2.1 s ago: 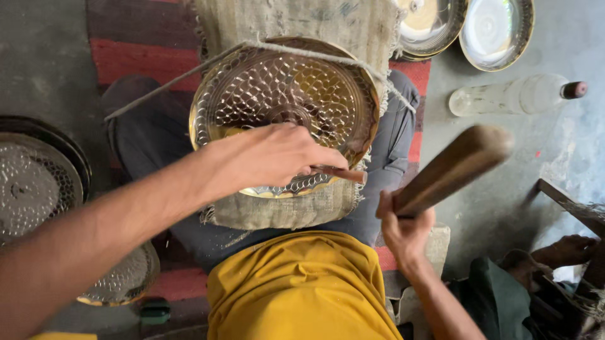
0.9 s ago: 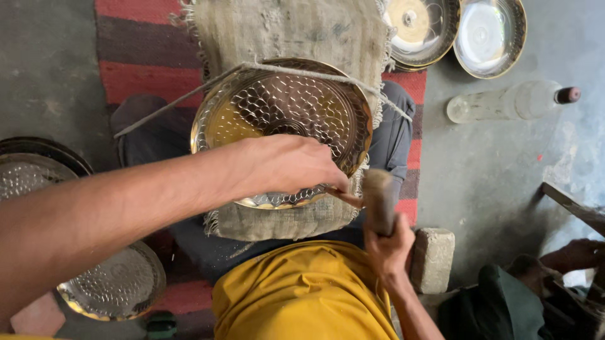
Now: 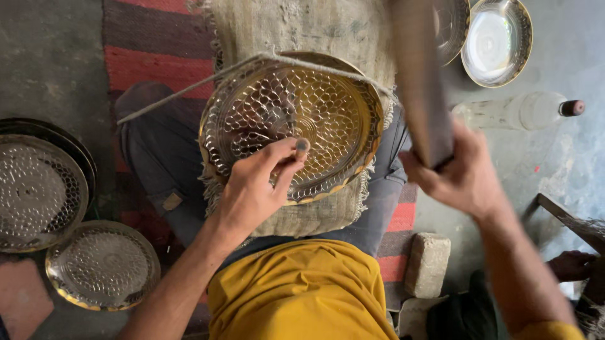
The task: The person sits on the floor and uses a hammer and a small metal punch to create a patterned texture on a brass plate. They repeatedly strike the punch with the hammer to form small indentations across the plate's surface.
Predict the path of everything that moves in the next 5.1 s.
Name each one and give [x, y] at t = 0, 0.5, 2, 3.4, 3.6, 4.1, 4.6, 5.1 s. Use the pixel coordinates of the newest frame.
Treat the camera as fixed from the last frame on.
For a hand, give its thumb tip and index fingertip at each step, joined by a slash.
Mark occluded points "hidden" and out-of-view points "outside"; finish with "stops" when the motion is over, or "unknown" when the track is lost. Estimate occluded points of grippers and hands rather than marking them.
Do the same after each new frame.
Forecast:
dark wooden mallet stick: [421, 80] [336, 135] [443, 210] [333, 89] [363, 67] [353, 127] [404, 135] [447, 196]
wooden-handled metal punch: [295, 154] [294, 159] [350, 186] [292, 146] [293, 147] [324, 152] [348, 160] [354, 182]
left hand: [301, 164]/[297, 139] [304, 167]/[305, 146] [317, 170]/[356, 180] [301, 157]/[295, 135] [302, 158]/[299, 136] [317, 162]/[334, 135] [327, 159]/[361, 143] [322, 166]/[359, 176]
right hand: [408, 158]/[419, 144] [404, 141]/[421, 128] [375, 203]/[385, 208] [413, 127]/[422, 104] [406, 139]/[411, 113] [411, 153]/[428, 144] [395, 181]/[409, 178] [381, 189]/[390, 194]

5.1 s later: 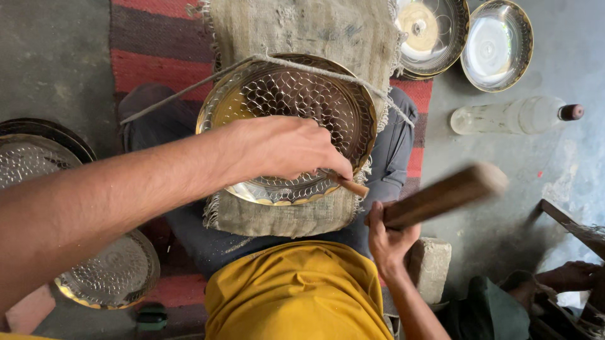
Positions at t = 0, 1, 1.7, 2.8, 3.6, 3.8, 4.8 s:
dark wooden mallet stick: [440, 198] [331, 119] [303, 93] [418, 127] [386, 154] [371, 128] [264, 113]
wooden-handled metal punch: [345, 182] [295, 151] [271, 145] [336, 150] [337, 158] [327, 148] [266, 146]
left hand: [313, 166]/[349, 176] [295, 158]/[295, 135] [287, 152]/[272, 135] [313, 152]/[344, 139] [300, 147]/[346, 147] [305, 154]/[332, 136] [282, 154]/[270, 146]
right hand: [374, 191]/[382, 196] [403, 133]/[411, 117] [405, 107]/[412, 91] [390, 175]/[401, 167] [395, 180]/[410, 180] [411, 161]/[427, 152] [371, 108]/[358, 95]

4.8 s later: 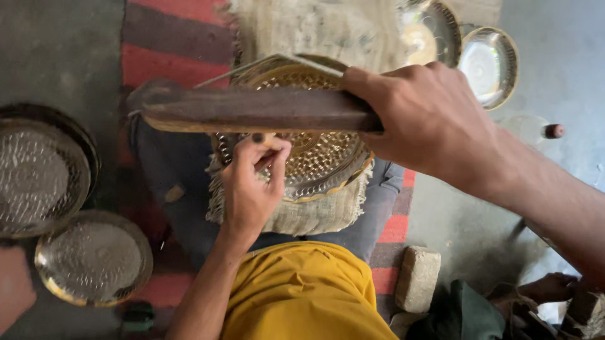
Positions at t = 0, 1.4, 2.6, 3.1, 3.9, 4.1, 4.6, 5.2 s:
dark wooden mallet stick: [269, 110] [410, 127] [310, 97] [260, 124] [276, 119] [292, 97] [293, 118] [247, 91]
wooden-handled metal punch: [268, 143] [339, 156] [290, 140] [266, 151] [283, 160] [284, 156] [273, 161] [267, 164]
left hand: [283, 151]/[272, 143] [305, 146]/[345, 145] [289, 155]/[288, 135] [285, 155]/[270, 150] [287, 172]/[282, 152] [287, 175]/[285, 148] [287, 174]/[276, 156] [287, 172]/[273, 164]
right hand: [371, 110]/[359, 97] [380, 175]/[390, 169] [396, 124]/[401, 109] [350, 88]/[338, 78] [372, 144]/[371, 108] [381, 134]/[380, 96] [373, 113]/[373, 96] [361, 124]/[350, 97]

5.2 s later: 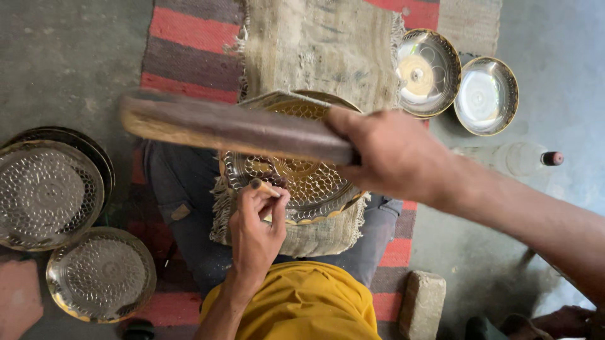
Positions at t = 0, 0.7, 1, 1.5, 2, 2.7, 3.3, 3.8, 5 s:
dark wooden mallet stick: [251, 129] [346, 168] [362, 199] [338, 141] [272, 128] [395, 153] [433, 145] [447, 220] [338, 167]
wooden-handled metal punch: [268, 190] [305, 185] [323, 199] [277, 183] [272, 181] [185, 77] [301, 160] [344, 196] [295, 183]
left hand: [285, 197]/[273, 190] [302, 199]/[320, 175] [294, 200]/[328, 191] [283, 196]/[275, 177] [283, 194]/[275, 182] [222, 88]/[175, 59] [307, 180]/[314, 165] [309, 184]/[351, 190] [297, 189]/[299, 174]
right hand: [348, 158]/[338, 136] [385, 199]/[396, 184] [375, 222]/[391, 217] [369, 186]/[369, 157] [349, 158]/[345, 136] [359, 199]/[370, 193] [378, 187]/[397, 187] [379, 217]/[385, 222] [407, 182]/[418, 179]

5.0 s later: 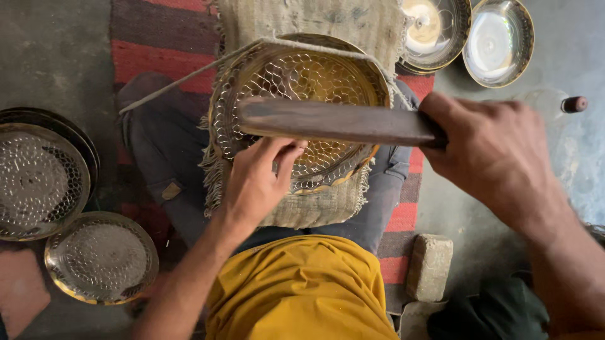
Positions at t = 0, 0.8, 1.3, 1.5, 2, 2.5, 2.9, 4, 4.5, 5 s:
dark wooden mallet stick: [345, 124] [468, 92] [436, 174] [433, 183] [492, 130] [435, 71] [326, 113] [370, 84] [368, 139] [405, 210]
wooden-handled metal punch: [297, 144] [342, 143] [351, 164] [350, 167] [339, 152] [317, 142] [299, 139] [319, 139] [327, 150] [345, 177]
left hand: [300, 151]/[300, 133] [321, 151]/[349, 132] [302, 148]/[349, 152] [308, 150]/[353, 157] [304, 147]/[343, 139] [307, 154]/[320, 130] [297, 151]/[299, 127] [311, 153]/[323, 125] [306, 152]/[332, 140] [305, 161]/[347, 166]
right hand: [425, 134]/[438, 130] [425, 152]/[439, 155] [394, 185]/[407, 190] [394, 191]/[406, 197] [406, 170]/[411, 181] [411, 140]/[428, 129] [403, 123]/[414, 102] [426, 135]/[441, 111] [400, 165]/[414, 154] [371, 198]/[388, 206]

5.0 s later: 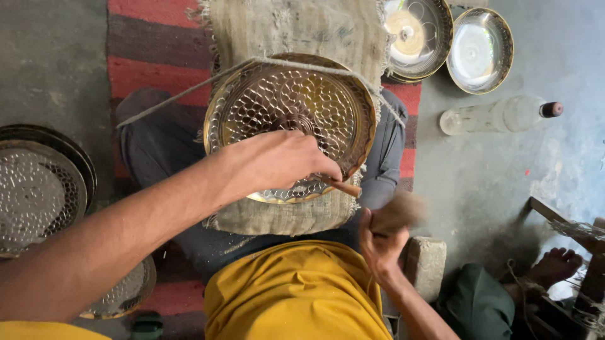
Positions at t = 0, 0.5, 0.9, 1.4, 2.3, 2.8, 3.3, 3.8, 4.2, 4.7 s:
dark wooden mallet stick: [397, 213] [462, 125] [386, 70] [377, 100] [475, 88] [463, 60] [474, 157] [442, 158] [431, 203] [392, 151]
wooden-handled metal punch: [337, 184] [299, 145] [301, 151] [245, 99] [182, 64] [273, 122] [338, 149] [345, 159] [343, 179] [332, 156]
patterned brass plate: [289, 127] [289, 127] [289, 127] [289, 127] [304, 126] [295, 125] stops
left hand: [299, 170]/[340, 174] [296, 161]/[298, 136] [297, 165]/[298, 141] [265, 116]/[264, 110] [225, 79]/[184, 52] [282, 143]/[279, 120] [314, 147]/[346, 138] [309, 151]/[347, 153] [312, 157]/[343, 171] [295, 146]/[338, 145]
right hand: [364, 203]/[380, 211] [381, 172]/[383, 177] [395, 136]/[416, 121] [379, 149]/[395, 137] [387, 141]/[391, 147] [388, 120]/[406, 123] [395, 182]/[403, 185] [387, 184]/[396, 191] [366, 203]/[372, 211] [392, 181]/[405, 188]

